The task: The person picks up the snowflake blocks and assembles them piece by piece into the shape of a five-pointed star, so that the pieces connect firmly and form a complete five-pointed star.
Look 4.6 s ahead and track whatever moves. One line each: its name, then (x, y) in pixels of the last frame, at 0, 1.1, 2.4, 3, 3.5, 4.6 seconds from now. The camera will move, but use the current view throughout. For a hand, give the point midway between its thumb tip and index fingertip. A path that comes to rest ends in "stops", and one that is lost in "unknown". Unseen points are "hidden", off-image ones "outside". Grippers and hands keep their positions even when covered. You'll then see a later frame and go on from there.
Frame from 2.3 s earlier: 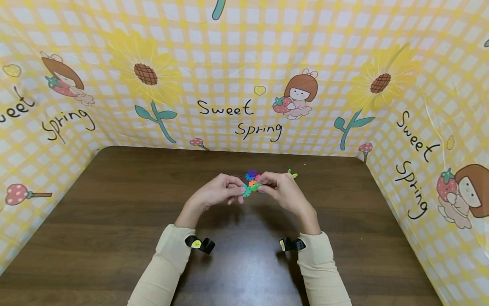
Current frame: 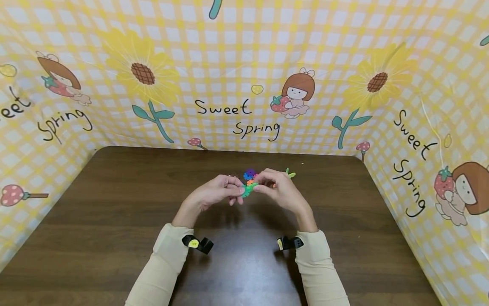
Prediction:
green snowflake block cluster: (248, 190) (245, 185) (233, 178) (234, 181) (237, 183) (256, 193)

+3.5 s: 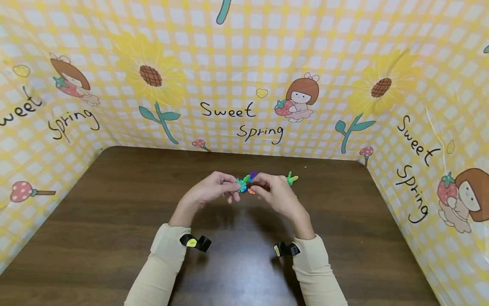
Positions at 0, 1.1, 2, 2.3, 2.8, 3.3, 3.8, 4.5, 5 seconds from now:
green snowflake block cluster: (243, 184) (261, 193) (289, 199) (303, 202) stops
gray snowflake block: hidden hidden (236, 181) (232, 185) (230, 190) (232, 189) (235, 186) (245, 190) (246, 191)
left hand: (233, 188) (239, 192) (229, 184) (227, 185) (224, 188) (223, 186) (227, 185) (234, 192) (236, 192)
right hand: (243, 188) (256, 195) (285, 202) (290, 197) (260, 187) (268, 187) (266, 189) (256, 201) (253, 193)

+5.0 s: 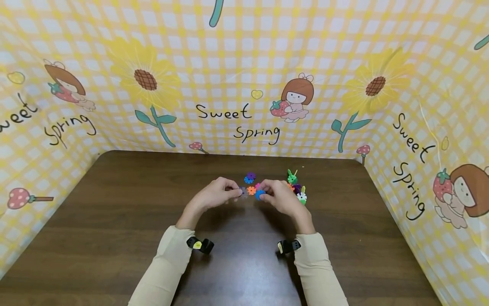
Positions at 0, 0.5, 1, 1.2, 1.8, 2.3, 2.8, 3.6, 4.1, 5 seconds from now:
light blue snowflake block: (260, 195) (256, 189) (255, 189) (254, 190) (254, 193) (248, 186) (241, 181) stops
right hand: (250, 194) (245, 191) (245, 192) (245, 190) (245, 194) (247, 187) (243, 187) (244, 198) (242, 191) (240, 189)

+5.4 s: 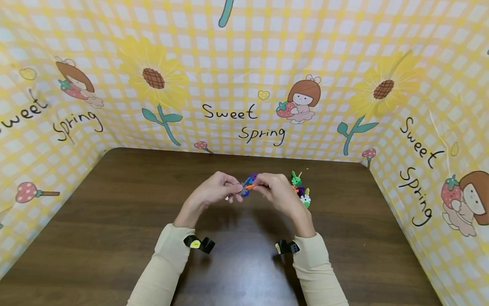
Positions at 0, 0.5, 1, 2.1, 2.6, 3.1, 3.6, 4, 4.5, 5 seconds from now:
orange snowflake block: (250, 187) (250, 185) (250, 184) (243, 190) (242, 192) (242, 192) (243, 193) (244, 190) (243, 194) (242, 197)
pink snowflake block: hidden hidden hidden (267, 195) (257, 184) (255, 184) (255, 185) (254, 184) (248, 185) (246, 185)
right hand: (245, 188) (245, 188) (244, 186) (256, 193) (247, 184) (246, 182) (245, 183) (244, 181) (246, 182) (281, 181)

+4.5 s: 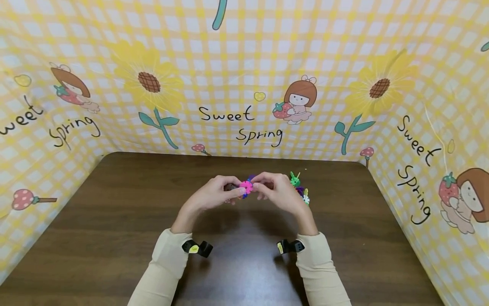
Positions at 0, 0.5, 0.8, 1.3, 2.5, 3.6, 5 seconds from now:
orange snowflake block: (241, 196) (240, 199) (240, 200) hidden hidden hidden (230, 190)
white, yellow and purple snowflake block cluster: (306, 196) (306, 196) (306, 196) (295, 194) (258, 183) (255, 184) (251, 185)
right hand: (244, 184) (279, 182) (291, 191) (286, 188) (253, 183) (252, 181) (249, 177)

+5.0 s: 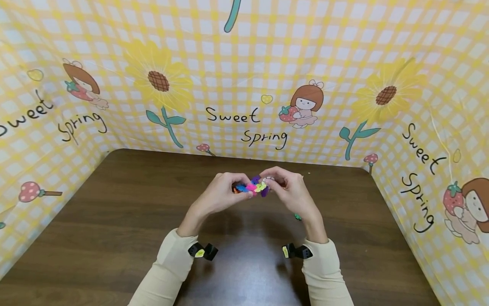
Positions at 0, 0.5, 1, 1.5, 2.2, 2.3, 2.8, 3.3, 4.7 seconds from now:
light blue snowflake block: (241, 189) (236, 190) hidden hidden hidden (236, 196) (244, 200) (252, 203) hidden
orange snowflake block: (235, 190) hidden hidden hidden (235, 199) (237, 202) (250, 205) (257, 206) (254, 207)
pink snowflake block: (251, 188) (243, 187) (236, 181) (234, 183) (240, 190) (240, 192) (247, 193) (253, 195) (251, 200)
white, yellow and purple snowflake block cluster: (261, 185) (257, 181) (248, 171) (243, 171) (241, 172) (240, 173) (240, 176) (241, 179) (238, 188)
dark blue snowflake block: (246, 196) (246, 196) (246, 196) (247, 199) (254, 185) (255, 187) (259, 185) (259, 185) (256, 188)
left hand: (245, 193) (243, 191) (239, 183) (235, 181) (238, 178) (237, 179) (240, 180) (242, 183) (245, 191)
right hand: (255, 178) (254, 171) (237, 190) (237, 198) (246, 188) (248, 189) (251, 187) (252, 188) (276, 176)

